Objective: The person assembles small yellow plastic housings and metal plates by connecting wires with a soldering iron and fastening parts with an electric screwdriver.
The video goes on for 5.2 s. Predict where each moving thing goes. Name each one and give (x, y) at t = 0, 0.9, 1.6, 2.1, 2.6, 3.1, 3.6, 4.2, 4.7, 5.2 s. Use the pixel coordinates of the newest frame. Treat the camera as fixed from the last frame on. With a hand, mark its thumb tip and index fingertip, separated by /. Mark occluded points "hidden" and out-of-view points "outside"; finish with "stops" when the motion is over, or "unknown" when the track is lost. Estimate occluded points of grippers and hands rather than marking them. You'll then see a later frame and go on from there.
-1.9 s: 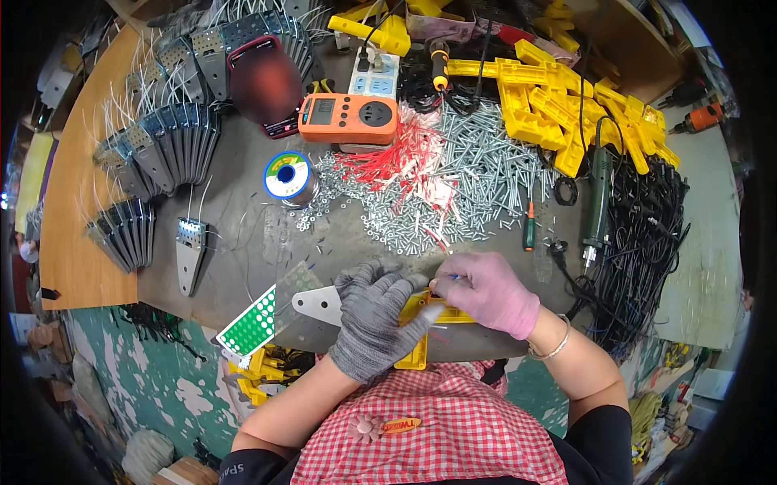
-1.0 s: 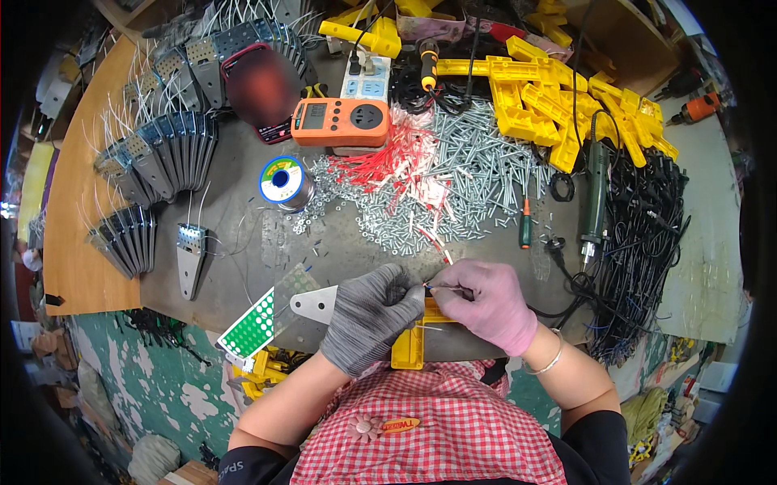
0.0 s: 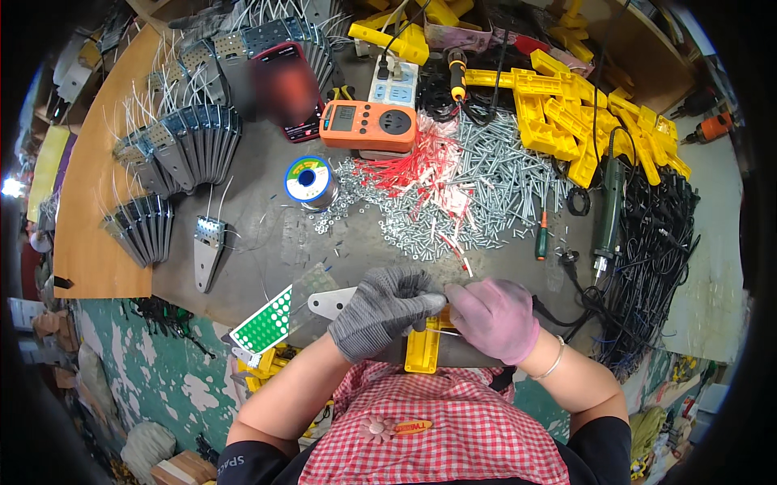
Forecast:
yellow housing with metal plate: (425, 330) (429, 327) (426, 309) (434, 306) (431, 310) (431, 309) (436, 310) (429, 309) (422, 314) (422, 314)
black and yellow soldering iron: (456, 78) (456, 78) (456, 78) (456, 78) (456, 78) (456, 78) (456, 78) (456, 78) (456, 78) (459, 94)
black power cord: (559, 321) (573, 292) (581, 307) (562, 324) (556, 327) (556, 327) (557, 325) (557, 325) (534, 317) (534, 317)
strand of solder wire: (266, 254) (266, 254) (266, 254) (266, 254) (266, 254) (266, 254) (266, 254) (266, 254) (259, 276) (322, 284)
left hand: (441, 301)/(438, 295) (432, 307)/(430, 297) (420, 343)/(441, 327) (437, 336)/(442, 322) (437, 339)/(442, 327) (441, 336)/(441, 322) (439, 343)/(446, 332) (434, 346)/(439, 331) (297, 314)/(286, 305) (413, 325)/(410, 313)
right hand: (455, 308)/(453, 293) (440, 299)/(446, 309) (456, 287)/(457, 284) (467, 343)/(467, 342) (470, 327)/(465, 325) (471, 333)/(474, 330) (475, 352)/(481, 349) (465, 337)/(464, 337) (464, 131)/(483, 101) (458, 93)/(450, 68)

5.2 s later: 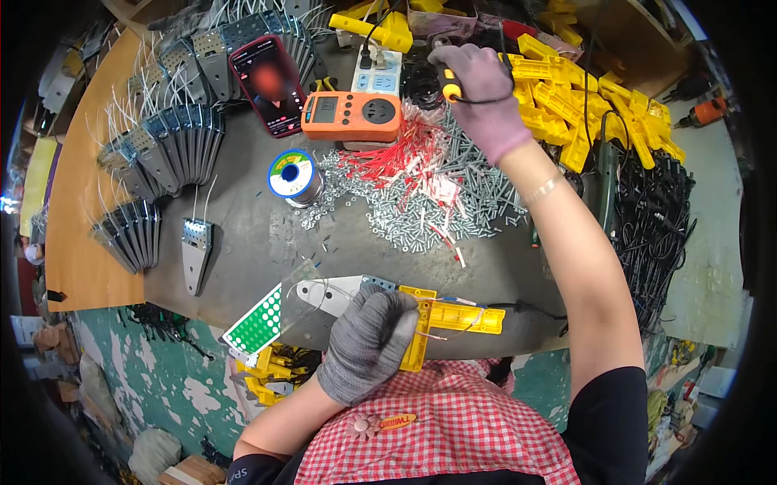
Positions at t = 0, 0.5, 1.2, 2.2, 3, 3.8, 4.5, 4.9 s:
black and yellow soldering iron: (449, 80) (480, 146) (463, 150) (479, 198) (558, 133) (447, 65) stops
black power cord: (538, 310) (538, 310) (538, 310) (538, 310) (538, 310) (490, 290) (507, 293) (569, 321)
strand of solder wire: (310, 281) (311, 274) (311, 276) (316, 290) (300, 274) (301, 271) (247, 238) (247, 238)
left hand: (408, 318)/(405, 307) (413, 314)/(411, 304) (418, 313)/(416, 301) (430, 348)/(429, 334) (421, 343)/(422, 333) (431, 337)/(431, 321) (429, 340)/(432, 318) (419, 333)/(419, 319)
right hand: (448, 79)/(440, 54) (461, 160)/(460, 161) (445, 165)/(437, 150) (455, 214)/(454, 214) (537, 136)/(529, 133) (479, 296)/(480, 295) (494, 324)/(485, 307) (452, 332)/(452, 322)

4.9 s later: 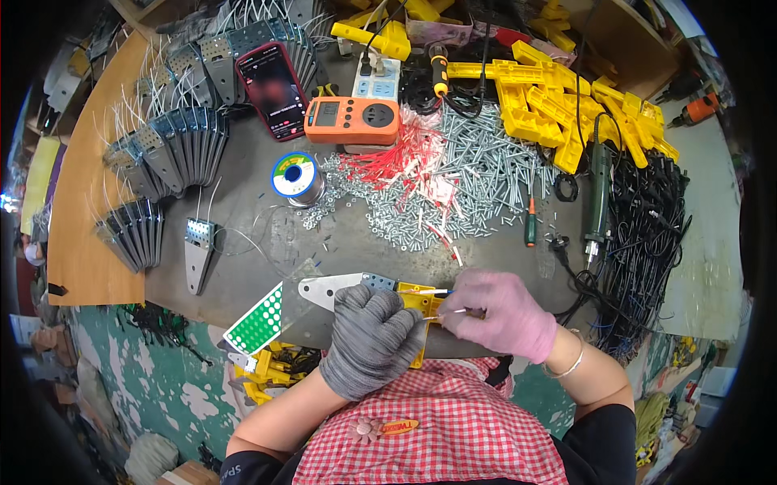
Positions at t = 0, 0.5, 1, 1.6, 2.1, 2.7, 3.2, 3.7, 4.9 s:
yellow housing with metal plate: (413, 301) (414, 301) (404, 299) (398, 300) (418, 300) (412, 299) (331, 294) (403, 299) (432, 313)
small green and orange screwdriver: (531, 222) (531, 222) (531, 222) (531, 222) hidden hidden hidden (538, 218) (554, 234)
black power cord: (565, 315) (557, 312) (568, 309) (569, 305) (526, 300) (563, 313) (573, 309) (493, 275) (501, 296)
left hand: (416, 331)/(415, 316) (416, 329)/(417, 315) (409, 337)/(424, 319) (407, 344)/(422, 331) (417, 332)/(429, 323) (414, 332)/(423, 321) (471, 352)/(485, 269) (398, 323)/(388, 249) (435, 305)/(434, 297)
right hand: (448, 328)/(449, 318) (451, 323)/(453, 320) (427, 312)/(421, 306) (424, 299)/(426, 300) (541, 233)/(544, 208) (471, 339)/(475, 323) (440, 318)/(415, 319) (511, 290)/(509, 282) (504, 296)/(501, 294)

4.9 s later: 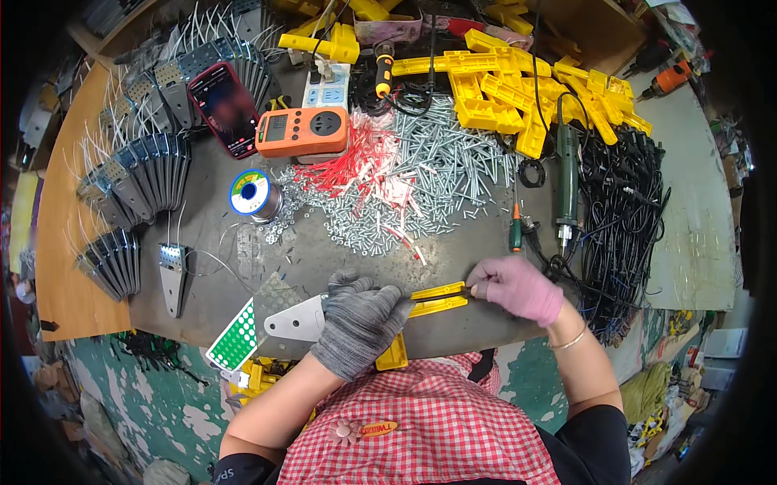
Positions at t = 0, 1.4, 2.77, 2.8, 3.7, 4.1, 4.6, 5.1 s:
yellow housing with metal plate: (401, 315) (365, 310) (369, 309) (369, 308) (376, 319) (374, 313) (367, 323) (367, 323)
yellow housing cover: (488, 115) (488, 115) (480, 346) (466, 347) (382, 314) (435, 296) (365, 330) (365, 330)
black power cord: (471, 292) (526, 292) (526, 292) (526, 292) (517, 292) (483, 287) stops
left hand: (404, 307)/(403, 299) (388, 353)/(383, 339) (393, 355)/(388, 339) (392, 356)/(387, 340) (406, 331)/(399, 272) (416, 316)/(422, 277) (433, 245)/(432, 242) (358, 282)/(352, 262)
right hand: (476, 291)/(473, 289) (450, 248)/(449, 237) (453, 321)/(468, 290) (449, 322)/(459, 298) (409, 288)/(420, 285) (471, 233)/(479, 230) (467, 231)/(467, 224) (387, 288)/(385, 282)

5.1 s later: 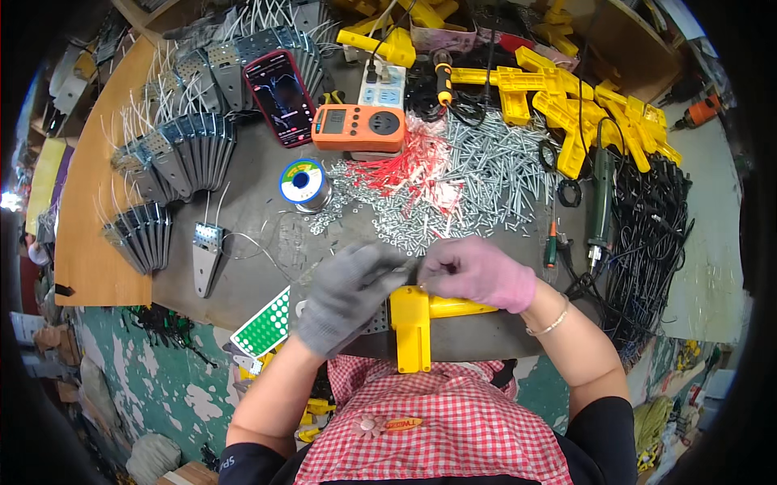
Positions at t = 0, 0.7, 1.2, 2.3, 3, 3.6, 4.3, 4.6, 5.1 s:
yellow housing with metal plate: (408, 313) (406, 313) (410, 311) (413, 313) (422, 333) (409, 323) (419, 317) stops
yellow housing cover: (413, 315) (412, 322) (417, 315) (426, 318) (429, 340) (437, 337) (428, 320) stops
black power cord: (568, 291) (568, 291) (568, 291) (568, 291) (558, 309) (562, 314) (568, 304) stops
left hand: (404, 281)/(401, 261) (415, 379)/(407, 371) (397, 369)/(394, 352) (375, 229)/(368, 218) (473, 287)/(480, 267) (446, 327)/(468, 294) (469, 210)/(473, 204) (499, 212)/(506, 198) (463, 189)/(478, 176)
right hand: (430, 290)/(427, 284) (430, 306)/(425, 297) (431, 382)/(434, 375) (484, 320)/(487, 313) (476, 336)/(480, 332) (477, 326)/(480, 320) (491, 318)/(487, 307) (488, 313)/(492, 304) (499, 321)/(504, 311)

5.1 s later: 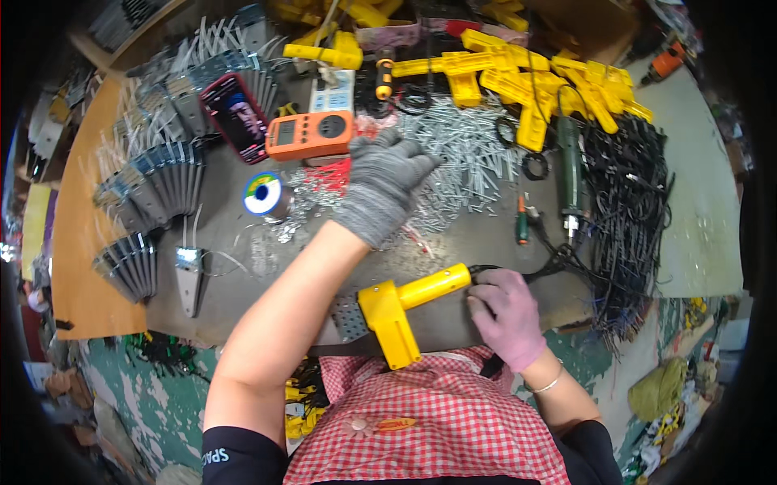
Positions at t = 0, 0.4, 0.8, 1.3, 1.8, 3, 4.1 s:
yellow housing with metal plate: (379, 307) (379, 307) (379, 307) (393, 313) (395, 315) (386, 310) (393, 316)
yellow housing cover: (388, 309) (388, 309) (388, 309) (402, 320) (404, 319) (396, 316) (421, 300)
left hand: (420, 177)/(432, 161) (410, 185)/(426, 175) (409, 207)/(432, 192) (405, 293)/(423, 266) (409, 302)/(436, 278) (412, 264)/(400, 255) (412, 290)/(413, 272)
right hand: (475, 304)/(478, 293) (464, 294)/(468, 279) (447, 290)/(453, 284) (462, 292)/(463, 284) (464, 282)/(462, 253) (451, 267)/(442, 254) (479, 219)/(481, 210)

